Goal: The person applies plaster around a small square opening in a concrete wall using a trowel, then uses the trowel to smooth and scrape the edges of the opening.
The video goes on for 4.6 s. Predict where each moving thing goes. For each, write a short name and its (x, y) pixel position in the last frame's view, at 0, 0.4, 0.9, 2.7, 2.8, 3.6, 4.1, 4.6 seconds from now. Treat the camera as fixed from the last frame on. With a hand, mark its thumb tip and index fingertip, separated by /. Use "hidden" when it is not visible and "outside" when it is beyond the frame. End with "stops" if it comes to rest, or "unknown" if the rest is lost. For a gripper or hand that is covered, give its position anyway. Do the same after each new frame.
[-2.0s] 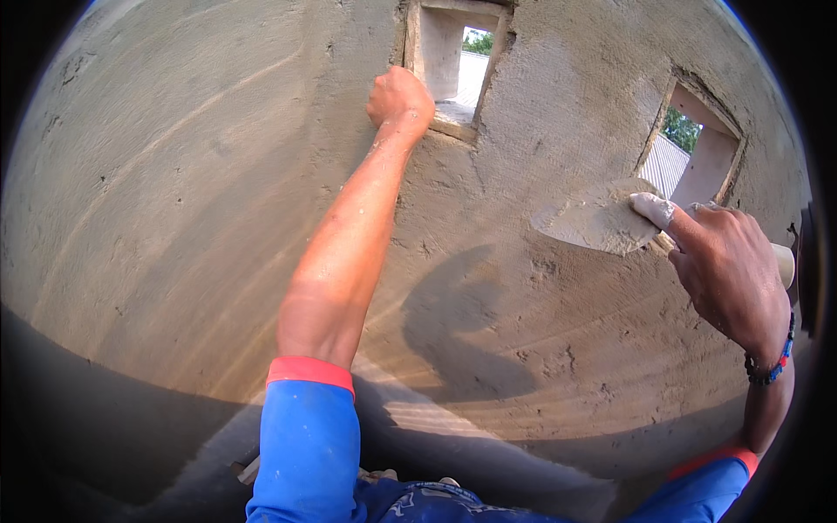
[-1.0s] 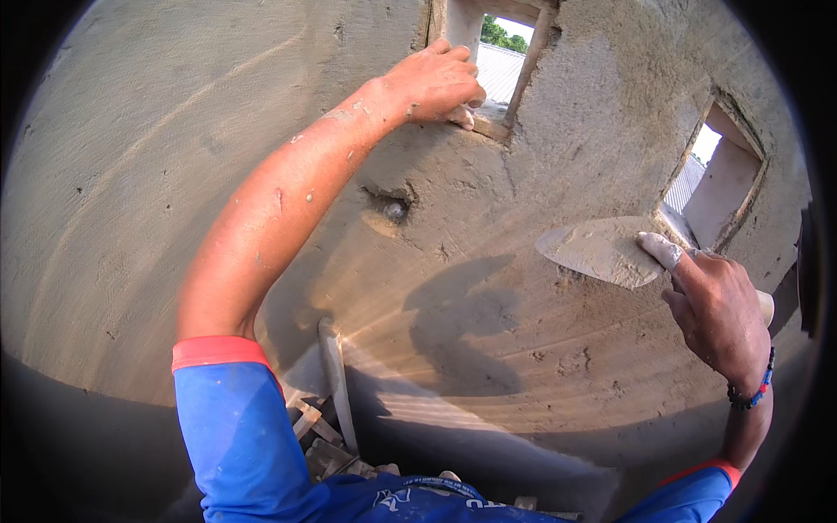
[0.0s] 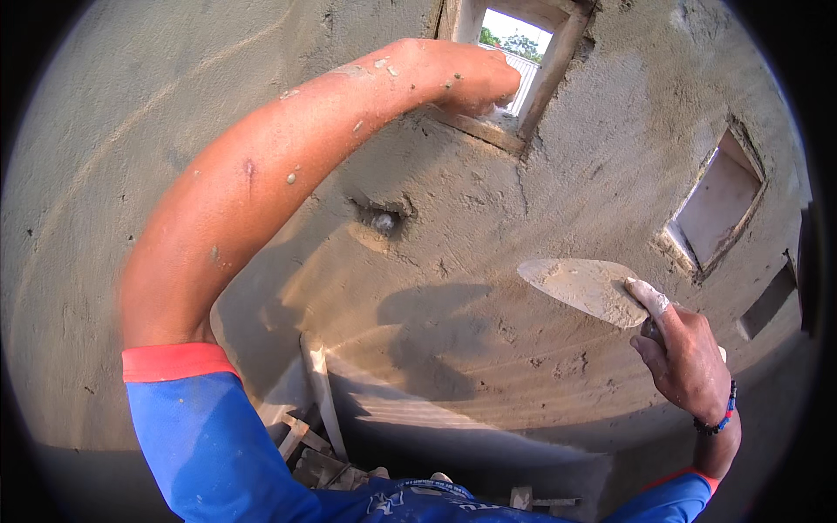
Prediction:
metal trowel with pale handle: (608, 294) (622, 354) (601, 373) (492, 476) (488, 478) (428, 458) (525, 314) (500, 150)
right hand: (645, 347)/(635, 281) (643, 405)/(647, 346) (625, 416)/(627, 362) (503, 500)/(500, 478) (498, 504)/(498, 482) (434, 489)/(442, 466) (532, 391)/(557, 317) (529, 229)/(527, 150)

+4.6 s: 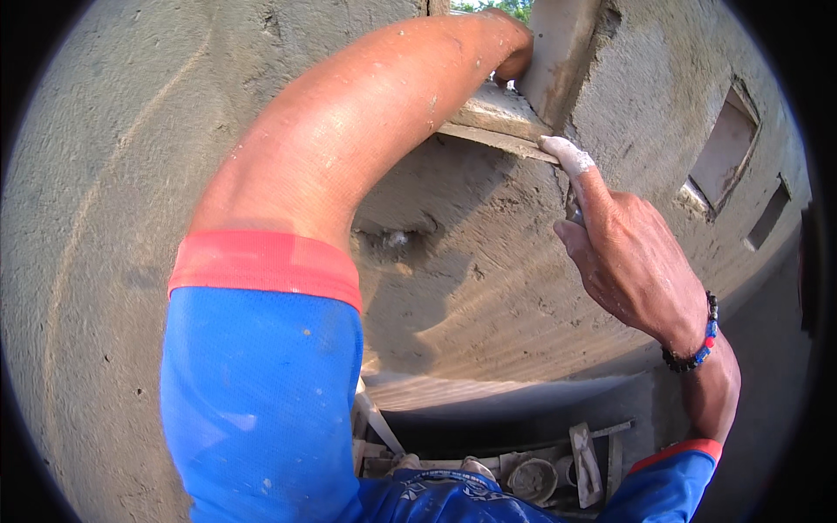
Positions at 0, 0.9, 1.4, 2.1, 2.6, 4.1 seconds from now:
metal trowel with pale handle: (530, 149) (516, 147) (524, 154) (511, 150) (507, 120) (562, 349)
left hand: (498, 84)/(498, 73) (467, 72)/(454, 60) (474, 71)/(459, 57) (481, 67)/(469, 55) (479, 66)/(467, 56) (478, 76)/(468, 75)
right hand: (577, 231)/(561, 146) (581, 232)/(560, 145) (598, 238)/(567, 146) (628, 216)/(517, 148) (610, 173)/(506, 119) (575, 404)/(585, 345)

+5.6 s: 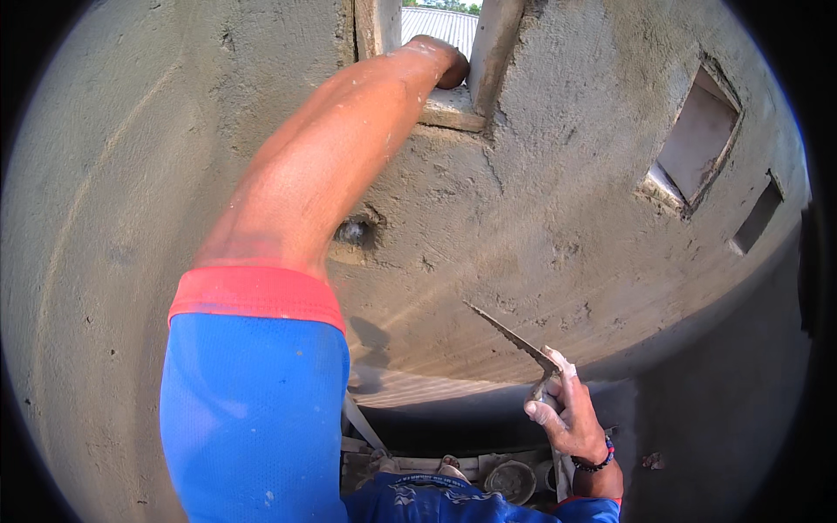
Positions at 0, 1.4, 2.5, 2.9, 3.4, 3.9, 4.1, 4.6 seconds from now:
metal trowel with pale handle: (530, 350) (528, 358) (502, 378) (495, 372) (503, 346) (554, 317) (576, 305) (678, 194)
left hand: (441, 73)/(442, 74) (453, 69)/(449, 68) (456, 63)/(450, 60) (426, 88)/(436, 83) (505, 65)/(481, 37) (534, 27)/(497, 25) (532, 13)/(496, 24) (504, 26)/(509, 32)
right hand: (531, 406)/(547, 347) (532, 411)/(546, 360) (509, 425)/(521, 373) (506, 422)/(514, 375) (510, 399)/(518, 345) (545, 378)/(568, 319) (564, 370)/(591, 310) (717, 294)/(716, 212)

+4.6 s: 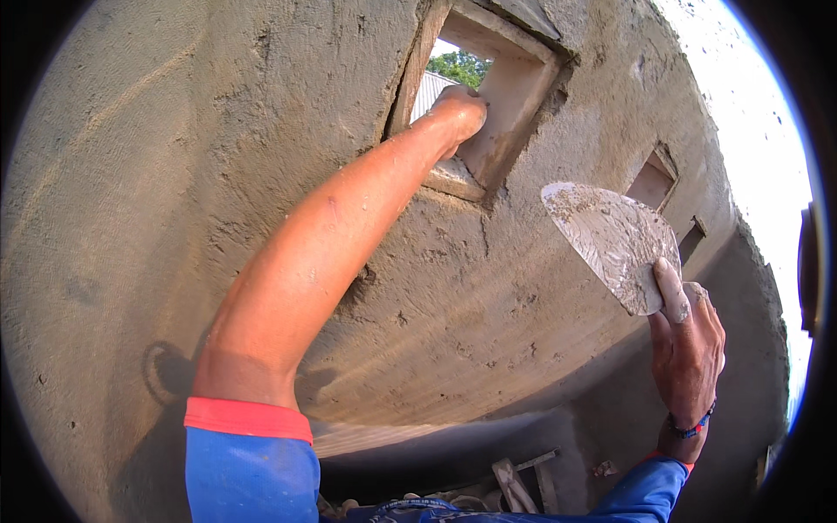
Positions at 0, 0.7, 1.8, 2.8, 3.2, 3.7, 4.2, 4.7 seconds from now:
metal trowel with pale handle: (630, 254) (616, 156) (552, 210) (546, 219) (554, 191) (558, 207) (557, 185) (607, 140)
left hand: (483, 98)/(481, 101) (558, 109)/(505, 63) (552, 95)/(508, 59) (552, 100)/(509, 61) (551, 105)/(505, 61) (552, 111)/(502, 62) stops
right hand: (660, 316)/(661, 264) (706, 202)/(630, 138) (624, 244)/(560, 205) (636, 258)/(554, 215) (639, 215)/(565, 180) (631, 238)/(561, 202) (630, 207)/(575, 178) (696, 170)/(630, 121)

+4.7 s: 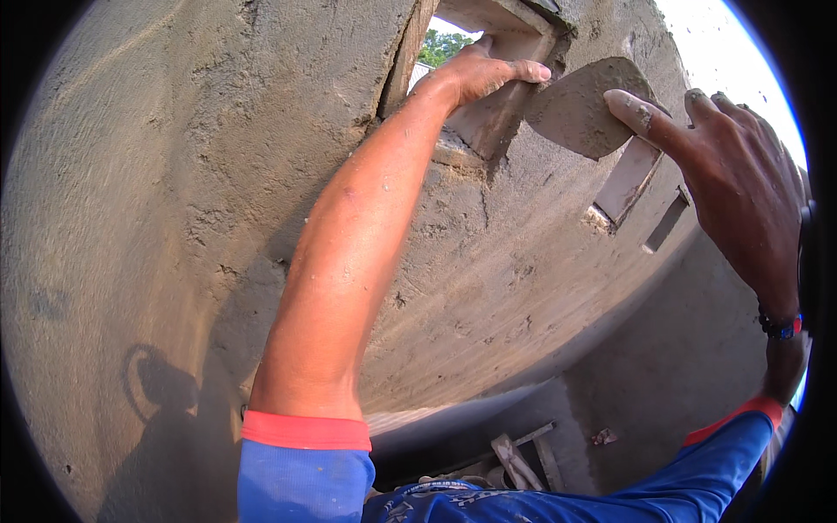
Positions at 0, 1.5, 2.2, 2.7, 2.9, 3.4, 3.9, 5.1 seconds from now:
metal trowel with pale handle: (615, 110) (572, 148) (638, 110) (602, 119) (591, 161) (565, 178) (589, 129) (568, 124)
left hand: (549, 84)/(492, 36) (547, 82)/(490, 43) (544, 79)/(494, 45) (537, 70)/(483, 39) (548, 78)/(498, 43) (544, 82)/(490, 42) (543, 80)/(502, 47) (536, 77)/(500, 43)
right hand: (700, 142)/(638, 93) (646, 162)/(585, 140) (705, 161)/(653, 103) (667, 162)/(605, 110) (653, 191)/(588, 155) (625, 206)/(567, 173) (650, 160)/(598, 120) (629, 161)/(572, 118)

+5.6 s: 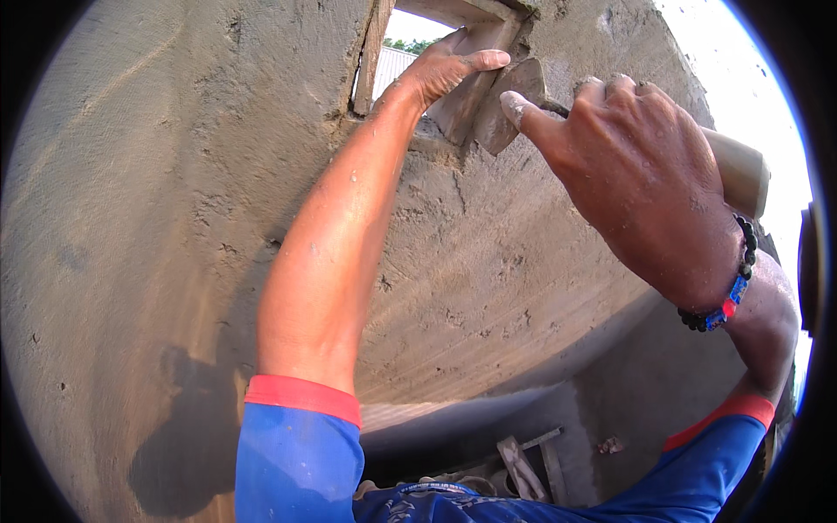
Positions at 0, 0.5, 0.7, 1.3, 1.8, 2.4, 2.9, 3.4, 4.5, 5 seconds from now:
metal trowel with pale handle: (526, 105) (521, 99) (506, 86) (612, 152) (600, 227) (573, 219) (571, 208) (580, 227) (565, 153) (534, 129)
left hand: (510, 65)/(470, 30) (494, 65)/(473, 49) (500, 70)/(463, 44) (455, 25)/(441, 51) (434, 44)/(431, 73) (439, 60)/(436, 68) (442, 63)/(445, 69) (443, 41)/(436, 58) (504, 75)/(465, 37) (510, 72)/(474, 35)
right hand: (581, 132)/(522, 98) (582, 133)/(557, 112) (556, 123)/(549, 122) (679, 207)/(627, 148) (661, 268)/(607, 220) (634, 256)/(577, 213) (634, 243)/(580, 196) (636, 264)/(591, 218) (642, 195)/(573, 142) (610, 161)/(538, 120)

